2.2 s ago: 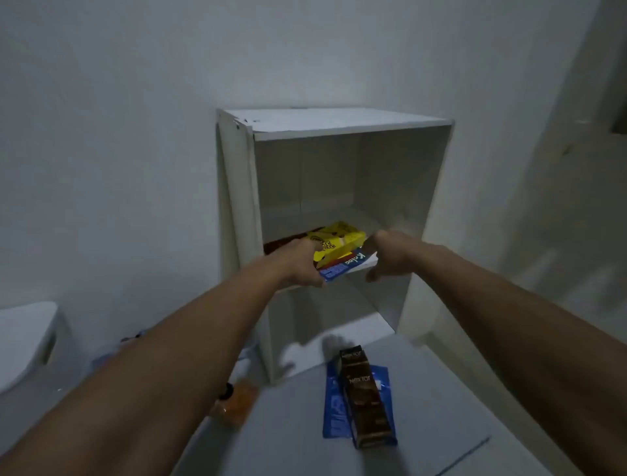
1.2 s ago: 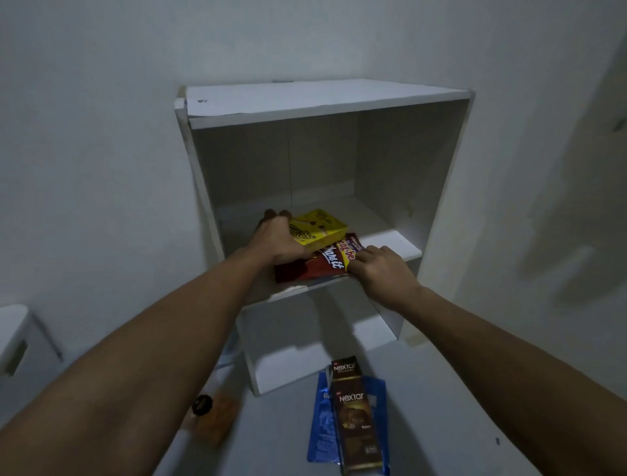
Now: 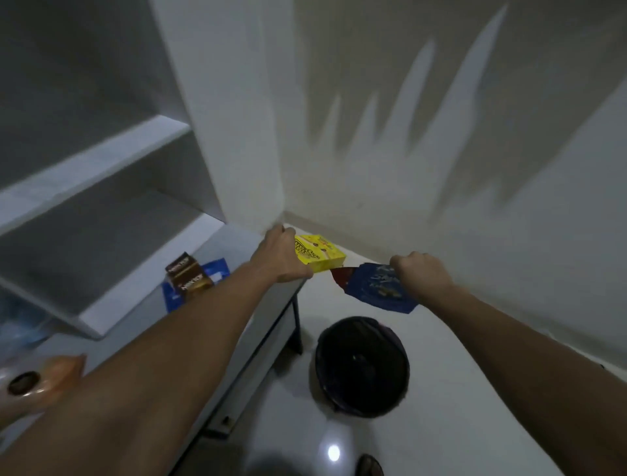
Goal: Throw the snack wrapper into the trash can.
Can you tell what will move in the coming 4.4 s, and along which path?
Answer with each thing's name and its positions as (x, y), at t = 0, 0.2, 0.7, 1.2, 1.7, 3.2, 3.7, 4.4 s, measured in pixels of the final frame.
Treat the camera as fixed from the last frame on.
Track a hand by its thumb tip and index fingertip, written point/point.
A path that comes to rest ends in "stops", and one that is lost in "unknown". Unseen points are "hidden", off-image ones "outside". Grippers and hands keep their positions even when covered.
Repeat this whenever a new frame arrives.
yellow snack box: (317, 252) (342, 283) (349, 342) (339, 377) stops
blue and red snack wrappers: (377, 286) (398, 311) (380, 346) (369, 374) stops
brown Nextar box: (190, 277) (190, 277) (190, 277) (190, 277) (190, 277) (205, 289) (252, 255) (379, 288)
blue snack pouch: (211, 274) (211, 274) (211, 274) (211, 274) (211, 274) (196, 314) (228, 284) (340, 309)
left hand: (313, 271)/(293, 243) (342, 297)/(329, 266) (345, 348)/(346, 324) (352, 372)/(349, 329) (356, 319)/(345, 285) (175, 307)/(172, 306) (199, 288)/(202, 277) (329, 304)/(331, 294)
right hand: (401, 277)/(400, 263) (421, 298)/(420, 288) (396, 335)/(396, 334) (381, 353)/(386, 352) (380, 302)/(385, 297) (191, 322)/(214, 291) (236, 283)/(256, 263) (377, 307)/(395, 298)

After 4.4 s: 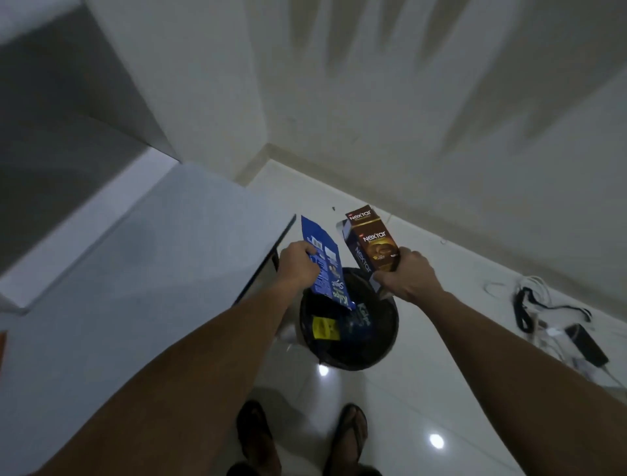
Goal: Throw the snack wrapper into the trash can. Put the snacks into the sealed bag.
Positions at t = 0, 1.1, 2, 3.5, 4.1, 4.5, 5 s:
brown Nextar box: (372, 242) (345, 324) (345, 324) hidden hidden hidden hidden
blue snack pouch: (326, 265) (327, 330) (327, 330) hidden hidden hidden hidden
left hand: (310, 267)/(313, 254) (331, 300)/(319, 291) (9, 365)/(5, 304) outside outside outside outside
right hand: (369, 273)/(391, 259) (361, 296)/(375, 281) (99, 316)/(107, 246) outside outside outside outside

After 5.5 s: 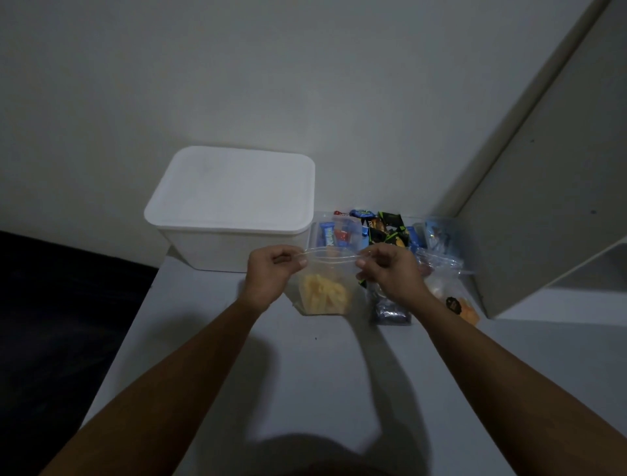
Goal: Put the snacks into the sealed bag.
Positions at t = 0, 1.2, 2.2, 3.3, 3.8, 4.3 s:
left hand: (305, 263)/(302, 254) (325, 250)/(323, 246) (337, 256)/(334, 247) (325, 256)/(326, 249) (322, 261)/(318, 255) (315, 259)/(301, 246)
right hand: (360, 261)/(359, 259) (358, 256)/(361, 255) (357, 255)/(354, 260) (343, 261)/(345, 257) (355, 265)/(355, 259) (358, 268)/(359, 266)

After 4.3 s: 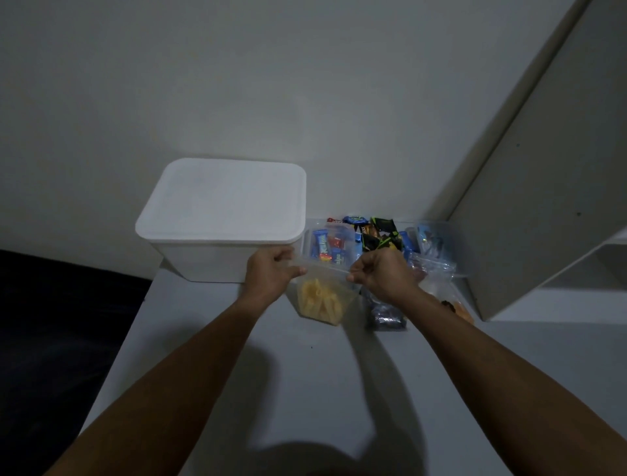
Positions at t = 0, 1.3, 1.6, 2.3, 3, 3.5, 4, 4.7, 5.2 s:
zip bag of yellow sticks: (321, 294) (317, 289) (304, 294) (298, 294) (280, 288) stops
zip bag of dark snacks: (385, 313) (385, 313) (385, 313) (385, 313) (396, 295) (409, 291) (413, 291) (418, 299) (416, 297)
left hand: (307, 268)/(294, 256) (299, 266)/(301, 262) (273, 265)/(276, 265) (292, 277)/(289, 274) (396, 293)/(382, 287) (384, 279)/(372, 265) (373, 265)/(374, 261) (390, 262)/(391, 259) (386, 261)/(387, 256)
right hand: (350, 277)/(352, 274) (341, 261)/(345, 272) (330, 264)/(333, 269) (363, 272)/(367, 264) (402, 288)/(401, 287) (419, 264)/(410, 269) (419, 258)/(411, 258) (415, 258)/(418, 263) (412, 257)/(417, 261)

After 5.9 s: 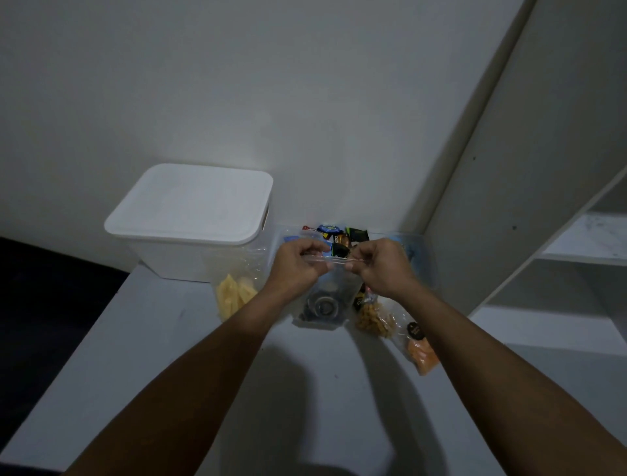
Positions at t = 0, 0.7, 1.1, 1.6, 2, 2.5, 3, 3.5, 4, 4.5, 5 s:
zip bag of dark snacks: (325, 297) (323, 292) (329, 292) (317, 290) (285, 312) (231, 312) (247, 314) stops
zip bag of orange snacks: (416, 337) (416, 337) (416, 337) (416, 337) (416, 337) (416, 337) (416, 337) (415, 329) (397, 342) (350, 307) (344, 309)
left hand: (331, 263)/(331, 255) (310, 254)/(298, 238) (315, 259)/(315, 264) (310, 267)/(312, 269) (272, 283)/(275, 280) (213, 289)/(215, 282) (292, 277)/(295, 269) (381, 319)/(387, 320) (379, 325)/(387, 325) (334, 287)/(333, 289) (333, 289)/(332, 285)
right hand: (345, 264)/(347, 266) (347, 263)/(348, 259) (339, 270)/(343, 261) (329, 267)/(329, 275) (301, 267)/(312, 281) (261, 281)/(264, 285) (332, 279)/(336, 280) (409, 320)/(417, 298) (406, 316)/(406, 319) (365, 284)/(362, 287) (366, 281)/(363, 285)

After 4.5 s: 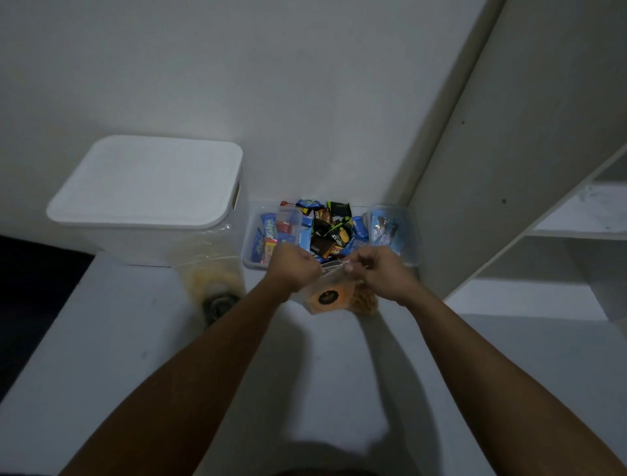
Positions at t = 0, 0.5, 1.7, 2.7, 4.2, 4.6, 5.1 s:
zip bag of orange snacks: (330, 292) (324, 294) (327, 282) (324, 284) (316, 279) (316, 273) (293, 283)
left hand: (314, 269)/(313, 271) (312, 273)/(312, 267) (324, 248)/(325, 245) (326, 252)/(325, 246) (302, 246)/(295, 238) (298, 235)/(287, 238) (286, 255)/(280, 247)
right hand: (346, 265)/(343, 269) (347, 262)/(344, 266) (342, 249)/(343, 253) (336, 250)/(334, 252) (337, 252)/(344, 252) (332, 253)/(334, 248) (318, 259)/(317, 264)

